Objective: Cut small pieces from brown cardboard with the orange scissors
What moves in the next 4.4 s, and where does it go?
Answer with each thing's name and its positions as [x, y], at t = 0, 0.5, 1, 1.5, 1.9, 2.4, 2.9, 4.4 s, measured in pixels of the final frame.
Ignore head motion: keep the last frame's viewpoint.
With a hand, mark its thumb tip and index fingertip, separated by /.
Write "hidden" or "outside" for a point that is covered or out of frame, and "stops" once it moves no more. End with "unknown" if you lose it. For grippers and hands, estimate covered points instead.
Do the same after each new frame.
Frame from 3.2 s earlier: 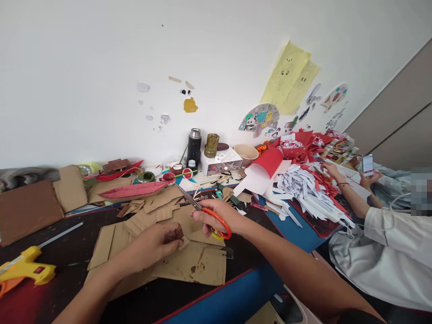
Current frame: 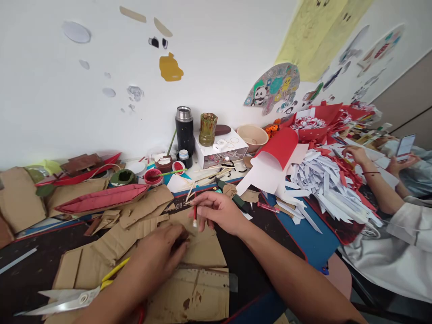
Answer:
red pencil: [195, 213] [203, 195] [218, 214] [219, 222] [216, 228] [211, 232] stops
left hand: [183, 242]/[183, 246] [182, 237]/[182, 244] [181, 239]/[187, 228] [186, 237]/[184, 229] stops
right hand: [193, 211]/[191, 207] [205, 191]/[207, 201] [220, 198]/[209, 210] [213, 207]/[208, 219] [205, 217]/[204, 230] [197, 224]/[197, 236] stops

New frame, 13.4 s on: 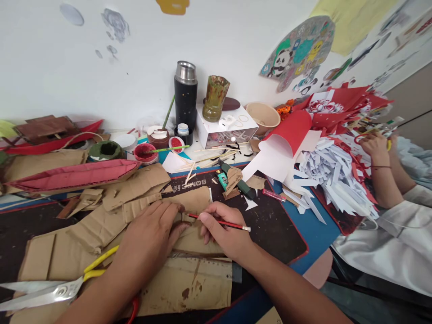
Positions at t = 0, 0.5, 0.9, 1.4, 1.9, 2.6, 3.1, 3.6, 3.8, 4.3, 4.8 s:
right hand: [197, 213]/[201, 223] [195, 216]/[198, 224] [194, 217]/[198, 226] [197, 213]/[201, 223] [195, 216]/[198, 225] [198, 214]/[200, 222] [204, 209]/[206, 219] [205, 209]/[208, 221] [203, 212]/[207, 222] [195, 221]/[195, 225] [192, 221]/[192, 226]

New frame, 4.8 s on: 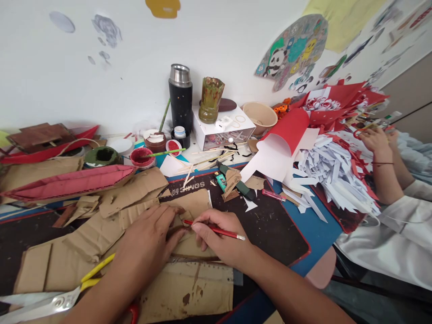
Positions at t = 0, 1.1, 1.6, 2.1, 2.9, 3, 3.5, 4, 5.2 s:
right hand: [191, 225]/[191, 230] [190, 225]/[191, 229] [190, 224]/[191, 228] [195, 219]/[196, 225] [197, 216]/[198, 223] [197, 217]/[198, 225] [192, 222]/[193, 229] [196, 216]/[198, 225] [191, 225]/[192, 232]

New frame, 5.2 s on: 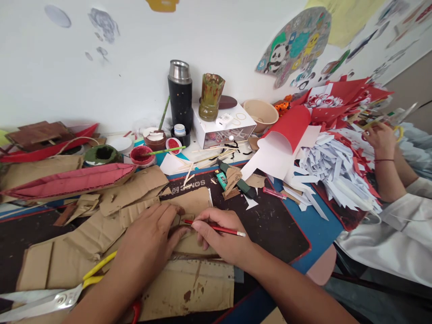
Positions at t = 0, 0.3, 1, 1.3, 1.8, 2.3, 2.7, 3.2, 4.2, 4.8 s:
red pencil: [214, 228] [219, 223] [218, 224] [215, 228] [221, 222] [226, 211] [212, 200] [216, 202] [226, 207] [226, 207]
small brown cardboard piece: [186, 220] [187, 220] [186, 220] [186, 220] [186, 220] [183, 217] [168, 210] [161, 217] [152, 205] [159, 204]
left hand: [180, 222]/[181, 219] [182, 222]/[181, 220] [181, 222]/[181, 221] [181, 222]/[181, 220] [182, 222]/[181, 220] [178, 221]/[177, 219] [164, 215]/[164, 208] [148, 223]/[154, 217] [156, 213]/[148, 212] [165, 213]/[154, 217]
right hand: [191, 223]/[193, 230] [196, 217]/[197, 225] [196, 218]/[197, 226] [192, 224]/[194, 230] [200, 214]/[201, 222] [207, 204]/[205, 203] [221, 192]/[205, 182] [162, 213]/[169, 214] [152, 201]/[161, 204] [157, 200]/[163, 204]

